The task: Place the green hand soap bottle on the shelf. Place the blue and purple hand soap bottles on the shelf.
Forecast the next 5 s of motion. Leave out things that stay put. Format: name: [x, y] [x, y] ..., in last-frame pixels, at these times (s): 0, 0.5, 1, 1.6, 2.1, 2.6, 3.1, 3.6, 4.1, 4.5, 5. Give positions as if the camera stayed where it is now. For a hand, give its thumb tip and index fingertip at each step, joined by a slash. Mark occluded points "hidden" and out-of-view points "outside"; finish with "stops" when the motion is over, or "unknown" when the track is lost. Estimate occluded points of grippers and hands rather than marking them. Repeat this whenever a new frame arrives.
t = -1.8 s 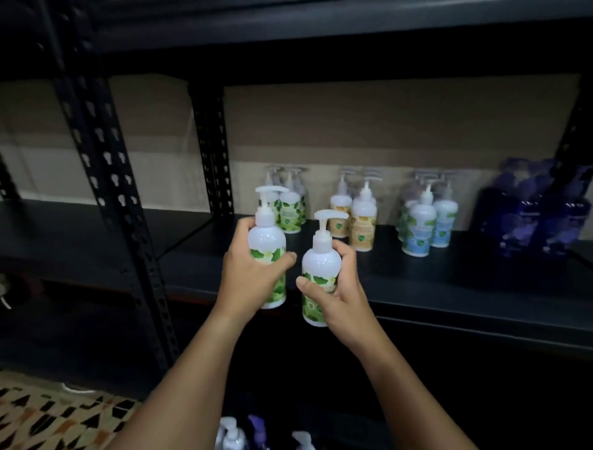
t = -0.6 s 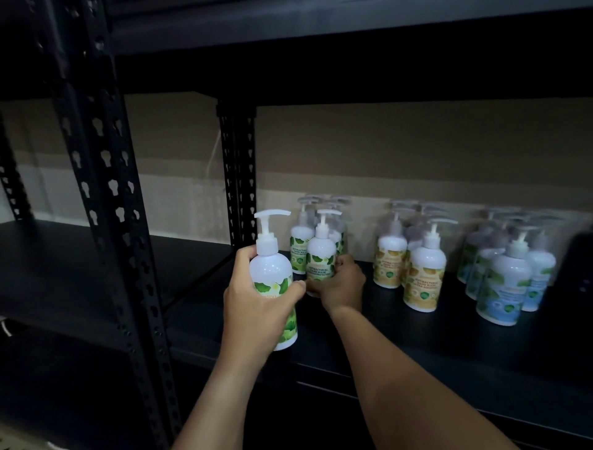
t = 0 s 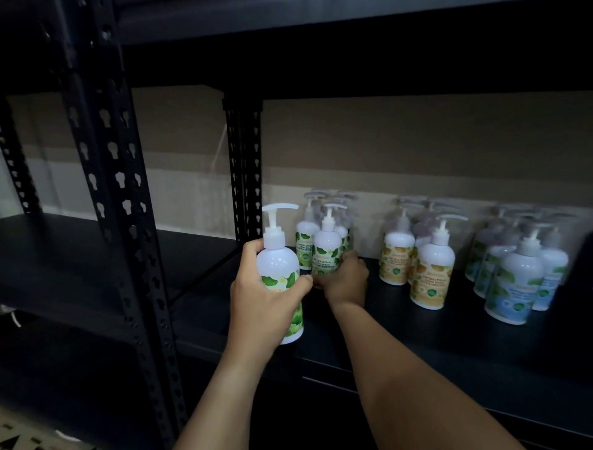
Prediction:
green-label white soap bottle: [279, 282] [276, 283] [275, 282] [293, 270] [298, 249] stops
left hand: [309, 278]/[285, 254] [308, 277]/[283, 254] [310, 276]/[286, 251] [311, 265]/[297, 239] [315, 259]/[295, 223] [313, 262]/[291, 221] [303, 273]/[292, 235] [305, 275]/[285, 235] [305, 324]/[308, 321] outside outside
right hand: [304, 281]/[335, 264] [305, 279]/[338, 261] [318, 303]/[336, 289] [322, 315]/[331, 305] [321, 314]/[330, 302] [321, 314]/[329, 304] [321, 315]/[331, 304] [320, 314]/[329, 311] [334, 344]/[338, 342] outside outside

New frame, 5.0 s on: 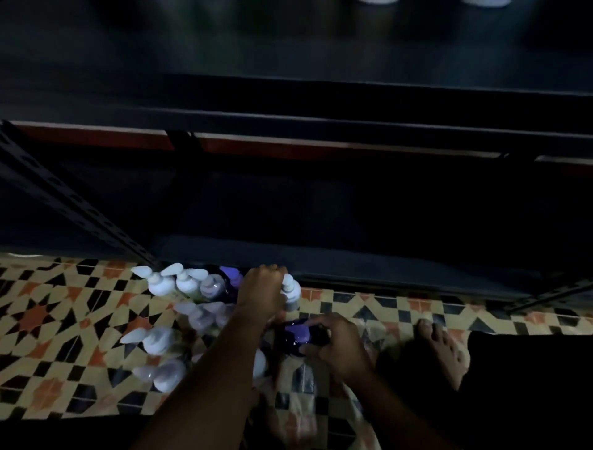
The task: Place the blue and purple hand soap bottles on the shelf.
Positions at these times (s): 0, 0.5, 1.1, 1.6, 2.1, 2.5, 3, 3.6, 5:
blue-label white soap bottle: [290, 291] [292, 292] [319, 304] [350, 377] [369, 380] [369, 386] [365, 364] [399, 372] hidden
purple soap bottle: [298, 339] [299, 339] [379, 357] [423, 393] [444, 392] [447, 387] [430, 377] [443, 372] hidden
left hand: [282, 295]/[282, 281] [291, 295]/[285, 280] [315, 268]/[312, 258] [382, 333]/[337, 289] [369, 330]/[329, 295] [383, 337]/[344, 299] [347, 304]/[343, 287] [390, 313]/[371, 276] unknown
right hand: [300, 357]/[301, 330] [299, 351]/[298, 324] [383, 304]/[368, 305] [376, 365]/[399, 314] [409, 341]/[418, 317] [396, 353]/[428, 307] [413, 337]/[408, 308] [414, 335]/[420, 305] outside

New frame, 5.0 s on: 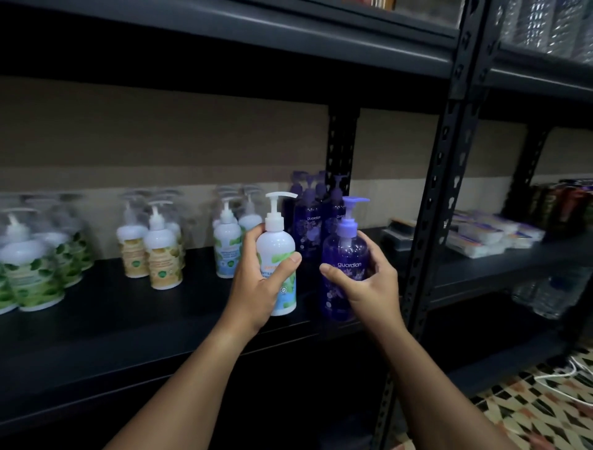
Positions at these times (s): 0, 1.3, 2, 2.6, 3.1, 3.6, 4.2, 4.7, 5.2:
blue-label white soap bottle: [277, 264] [273, 260] [271, 260] [271, 262] [274, 269] [263, 247] [257, 240] stops
purple soap bottle: [344, 269] [350, 228] stops
left hand: [298, 256]/[282, 228] [294, 250]/[272, 223] [292, 251]/[270, 224] [294, 254]/[267, 226] [297, 263]/[268, 238] [290, 247]/[257, 225] [279, 249]/[243, 218] [272, 249]/[247, 222] [272, 249]/[246, 221]
right hand: [322, 269]/[353, 233] [341, 240]/[368, 219] [342, 240]/[371, 219] [325, 249]/[343, 217] [286, 282]/[292, 252] stops

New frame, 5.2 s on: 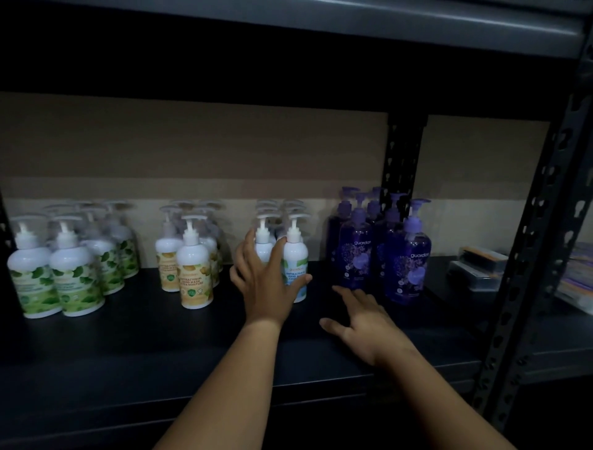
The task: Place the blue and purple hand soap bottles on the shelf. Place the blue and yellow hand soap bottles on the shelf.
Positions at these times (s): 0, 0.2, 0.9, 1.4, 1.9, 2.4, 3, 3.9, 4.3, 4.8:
left hand: [310, 276]/[284, 242] [313, 278]/[284, 238] outside/[188, 436] outside outside outside outside outside outside outside
right hand: [322, 317]/[333, 282] [322, 317]/[333, 283] [205, 445]/[211, 422] outside outside outside outside outside outside outside

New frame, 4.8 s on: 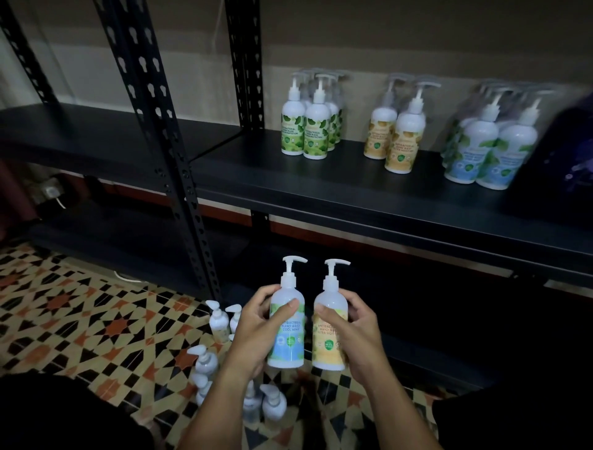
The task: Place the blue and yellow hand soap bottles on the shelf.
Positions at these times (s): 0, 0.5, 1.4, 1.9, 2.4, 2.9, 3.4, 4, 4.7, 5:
blue-label white soap bottle: [286, 321] [289, 313] [315, 136] [314, 119] [309, 117] [311, 120] [311, 120] [322, 121] [457, 164] [489, 165]
yellow-label white soap bottle: [330, 324] [331, 317] [371, 162] [369, 149] [375, 135] stops
left hand: [300, 304]/[290, 291] [311, 297]/[293, 281] [339, 128]/[321, 112] [332, 114]/[314, 102] [325, 109]/[306, 102] [328, 114]/[312, 109] [331, 111]/[312, 107] [344, 114]/[323, 102] [478, 159]/[464, 137] [508, 176]/[488, 140]
right hand: [316, 309]/[326, 292] [313, 301]/[328, 279] [345, 160]/[382, 123] [347, 151]/[382, 122] [354, 138]/[392, 115] [356, 138]/[394, 111] [360, 137]/[394, 110] [364, 151]/[408, 103] [484, 200]/[495, 193] [500, 203]/[511, 193]

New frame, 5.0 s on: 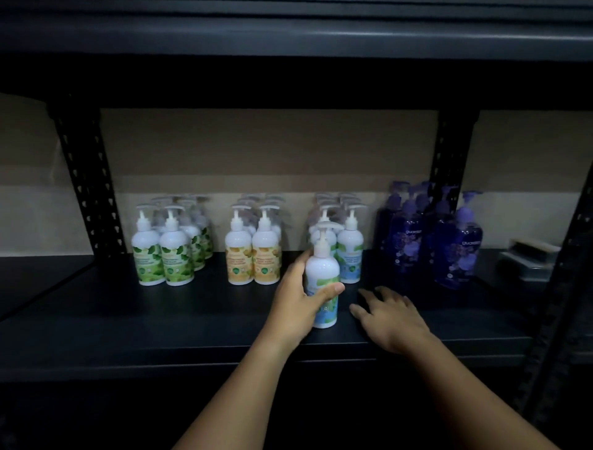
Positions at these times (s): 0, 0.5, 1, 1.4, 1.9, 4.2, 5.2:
blue-label white soap bottle: [322, 283] [331, 263] [330, 260] [331, 260] [330, 259] hidden [316, 276]
left hand: [343, 286]/[322, 254] [357, 285]/[323, 259] [353, 288]/[321, 267] [344, 292]/[321, 263] [343, 294]/[321, 265] outside outside
right hand: [353, 302]/[361, 287] [353, 301]/[361, 286] [355, 302]/[362, 286] [354, 302]/[362, 286] [354, 302]/[362, 287] outside outside

